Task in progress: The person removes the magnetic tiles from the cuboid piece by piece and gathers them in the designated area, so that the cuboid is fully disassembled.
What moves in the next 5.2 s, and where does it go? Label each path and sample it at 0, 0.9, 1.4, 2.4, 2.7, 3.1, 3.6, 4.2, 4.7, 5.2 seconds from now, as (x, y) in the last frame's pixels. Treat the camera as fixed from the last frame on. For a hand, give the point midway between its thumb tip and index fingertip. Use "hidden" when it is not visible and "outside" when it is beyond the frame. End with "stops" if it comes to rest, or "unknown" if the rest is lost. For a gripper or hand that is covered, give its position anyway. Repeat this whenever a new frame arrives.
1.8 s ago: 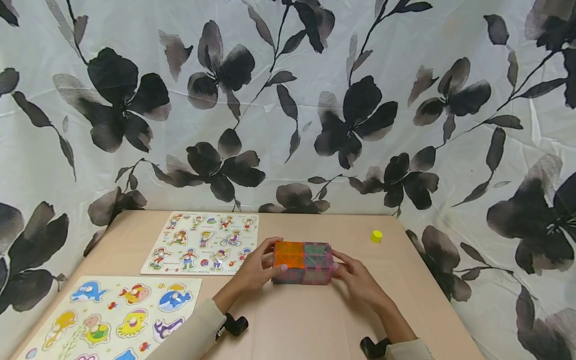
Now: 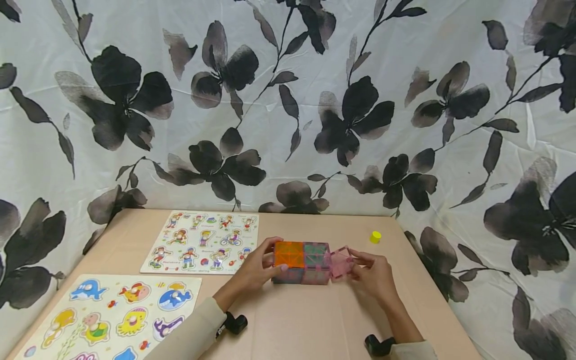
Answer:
pink square magnetic tile: (340, 263) (345, 252) stops
pink square magnetic tile: (317, 255) (317, 255) (317, 255) (318, 249) (340, 244) (367, 247) (377, 255) stops
right hand: (349, 259) (357, 253) (338, 253) (329, 248) (351, 243) (378, 247) (390, 255) (391, 257) (342, 267) (323, 276)

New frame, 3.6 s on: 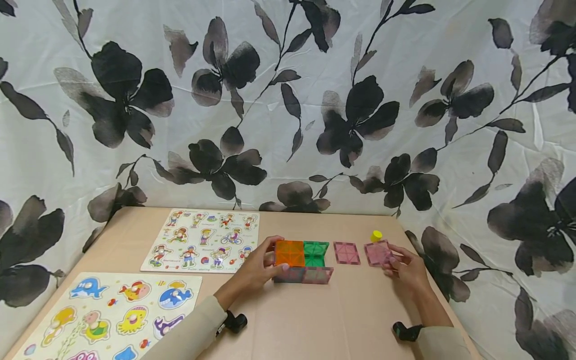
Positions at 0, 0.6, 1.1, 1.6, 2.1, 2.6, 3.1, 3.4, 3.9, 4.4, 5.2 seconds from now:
pink square magnetic tile: (318, 276) (318, 276) (318, 276) (317, 277) (331, 281) (372, 261) (403, 255) stops
right hand: (390, 254) (391, 256) (343, 266) (324, 276) (338, 274) (383, 259) (417, 256) (423, 257) (421, 260) (417, 259) (337, 245)

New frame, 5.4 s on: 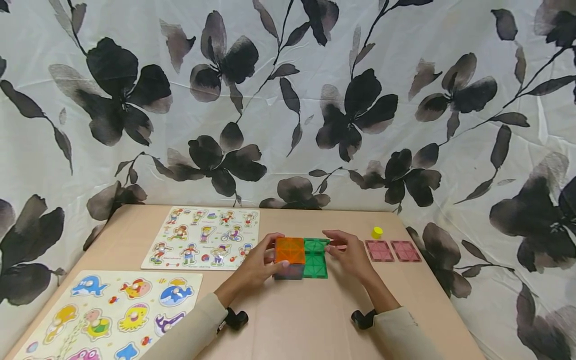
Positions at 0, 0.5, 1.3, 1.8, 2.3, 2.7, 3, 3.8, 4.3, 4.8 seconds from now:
green square magnetic tile: (316, 245) (315, 244) (319, 235) (336, 245) (350, 266) (352, 278) stops
right hand: (324, 241) (321, 239) (329, 231) (344, 237) (357, 255) (358, 266) (358, 267) (307, 254) (295, 256) (296, 251)

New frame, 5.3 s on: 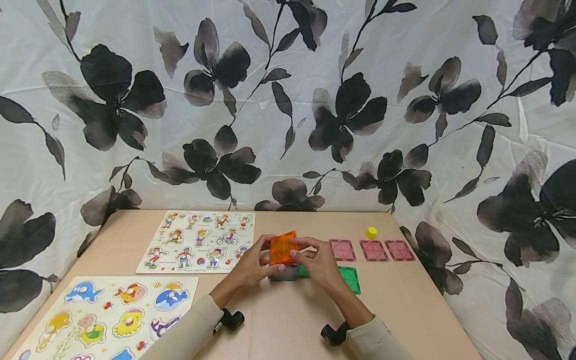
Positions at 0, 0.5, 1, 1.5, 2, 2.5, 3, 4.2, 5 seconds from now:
orange square magnetic tile: (284, 249) (291, 240) (320, 240) (348, 247) (375, 266) (382, 275) (380, 281) stops
right hand: (289, 249) (300, 243) (328, 244) (358, 252) (386, 269) (395, 279) (396, 277) (310, 263) (315, 270)

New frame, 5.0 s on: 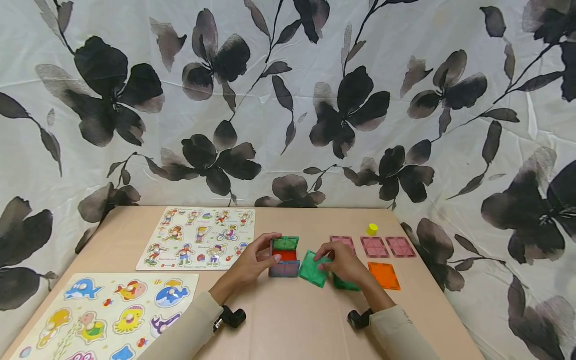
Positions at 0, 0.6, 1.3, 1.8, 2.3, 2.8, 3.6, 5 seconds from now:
green square magnetic tile: (315, 269) (339, 261) (397, 267) (420, 278) stops
blue square magnetic tile: (284, 269) (284, 269) (284, 269) (284, 269) (284, 269) (284, 269) (285, 269) (343, 301)
right hand: (316, 266) (348, 258) (408, 267) (432, 279) (433, 276) (375, 260) (296, 268) (350, 287)

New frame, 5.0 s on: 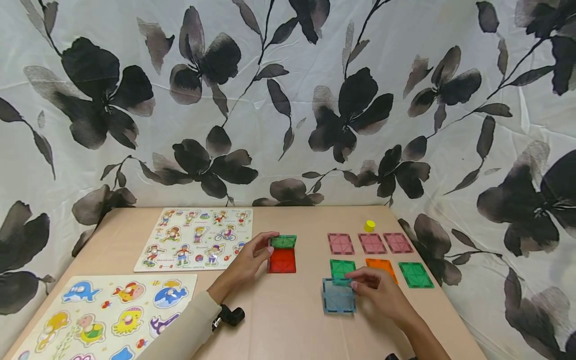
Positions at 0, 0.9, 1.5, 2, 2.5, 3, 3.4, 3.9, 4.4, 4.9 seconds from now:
blue square magnetic tile: (339, 297) (349, 315) stops
green square magnetic tile: (284, 242) (284, 242) (284, 242) (282, 242) (283, 239) (289, 232) (308, 238) (333, 254) (360, 271) (386, 292)
right hand: (348, 284) (364, 295) (316, 266) (289, 251) (286, 240) (293, 234) (311, 234) (339, 245) (367, 258) (392, 277)

